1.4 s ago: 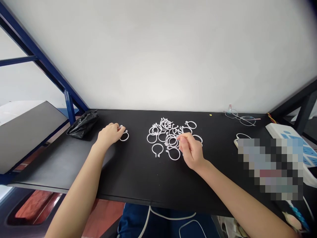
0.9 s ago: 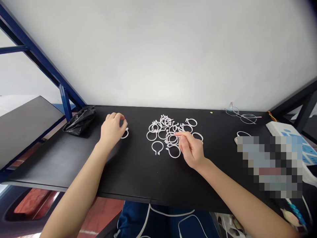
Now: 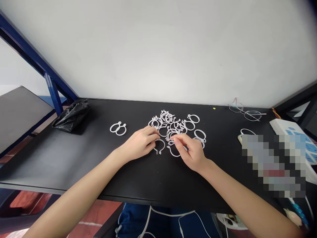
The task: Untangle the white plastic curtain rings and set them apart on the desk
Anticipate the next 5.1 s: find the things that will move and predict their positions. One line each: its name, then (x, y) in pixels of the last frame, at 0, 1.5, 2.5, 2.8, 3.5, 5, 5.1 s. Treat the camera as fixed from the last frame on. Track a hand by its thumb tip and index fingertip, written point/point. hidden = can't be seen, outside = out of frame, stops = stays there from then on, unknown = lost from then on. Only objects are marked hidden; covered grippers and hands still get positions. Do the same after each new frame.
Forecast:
white plastic curtain ring: (159, 145) (161, 151) (162, 154) (161, 152) (158, 141) stops
left hand: (154, 139)/(160, 141) (163, 145)/(162, 146) (163, 147)/(163, 148) (163, 146)/(163, 148) (155, 135)/(163, 133) (164, 145)/(168, 136) (166, 152)/(169, 135)
right hand: (176, 141)/(171, 142) (173, 141)/(170, 140) (169, 145)/(168, 148) (169, 146)/(167, 149) (167, 147)/(169, 144) (169, 145)/(168, 146) (169, 145)/(168, 145)

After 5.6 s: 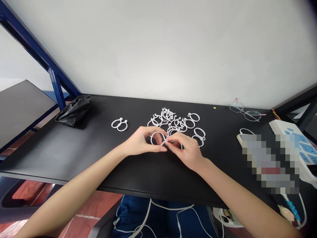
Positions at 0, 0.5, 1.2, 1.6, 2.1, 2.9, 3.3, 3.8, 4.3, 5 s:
left hand: (165, 151)/(167, 137) (166, 151)/(167, 135) (167, 150)/(167, 139) (167, 147)/(166, 141) (166, 143)/(163, 141) (164, 140)/(161, 141) (165, 140)/(161, 141) (164, 139)/(161, 140) (165, 140)/(161, 140) (165, 140)/(160, 142)
right hand: (168, 143)/(167, 143) (168, 143)/(168, 142) (168, 143)/(170, 148) (169, 144)/(169, 149) (169, 143)/(169, 149) (169, 144)/(167, 145) stops

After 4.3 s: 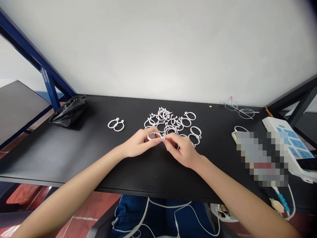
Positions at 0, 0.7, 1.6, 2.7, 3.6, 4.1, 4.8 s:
left hand: (161, 139)/(158, 139) (162, 139)/(157, 142) (161, 139)/(156, 141) (162, 143)/(162, 132) (162, 143)/(159, 137) (161, 143)/(157, 138) (162, 145)/(159, 143)
right hand: (165, 143)/(163, 144) (165, 143)/(163, 144) (165, 143)/(165, 147) (165, 141)/(163, 141) (164, 142)/(163, 141) (165, 141)/(165, 146) (165, 145)/(165, 151)

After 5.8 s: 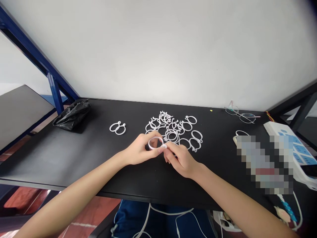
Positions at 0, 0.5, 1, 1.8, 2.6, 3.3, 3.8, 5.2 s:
white plastic curtain ring: (156, 143) (156, 142) (156, 143) (156, 143) (151, 139) (137, 125) (128, 129) (124, 132)
left hand: (164, 148)/(161, 145) (163, 149)/(161, 144) (163, 149)/(161, 144) (162, 147)/(164, 144) (157, 139)/(154, 138) (143, 124)/(144, 127) (137, 126)/(137, 128) (155, 142)/(155, 141)

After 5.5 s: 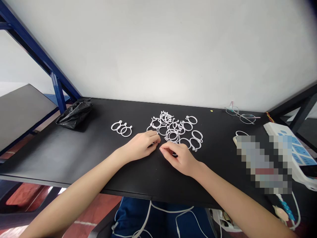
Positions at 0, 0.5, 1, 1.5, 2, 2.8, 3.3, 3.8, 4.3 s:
left hand: (157, 142)/(157, 146) (158, 135)/(158, 136) (154, 129)/(155, 131) (156, 132)/(158, 134) (156, 131)/(158, 133) (157, 129)/(160, 132) (151, 123)/(162, 133) (161, 149)/(167, 136) (161, 151)/(167, 137)
right hand: (163, 151)/(162, 155) (171, 139)/(169, 143) (169, 142)/(168, 134) (168, 143)/(164, 141) (167, 145)/(165, 144) (168, 145)/(167, 145) stops

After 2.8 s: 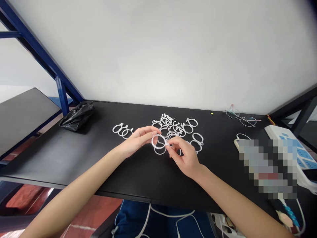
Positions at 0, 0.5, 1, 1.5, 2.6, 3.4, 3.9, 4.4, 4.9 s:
white plastic curtain ring: (158, 141) (159, 141) (159, 142) (159, 142) (159, 144) (159, 144) (147, 133) (132, 127) (132, 129)
left hand: (157, 132)/(161, 134) (152, 125)/(162, 135) (161, 151)/(168, 138) (162, 153)/(167, 139) (163, 152)/(168, 144) (166, 149)/(168, 146) (153, 134)/(150, 133) (137, 128)/(133, 125) (139, 130)/(132, 127)
right hand: (168, 147)/(167, 148) (168, 147)/(168, 147) (168, 148)/(167, 148) (168, 147)/(167, 147) (170, 147)/(171, 152) (171, 147)/(172, 154) (167, 146)/(166, 147) (161, 158)/(159, 154) (164, 153)/(161, 154)

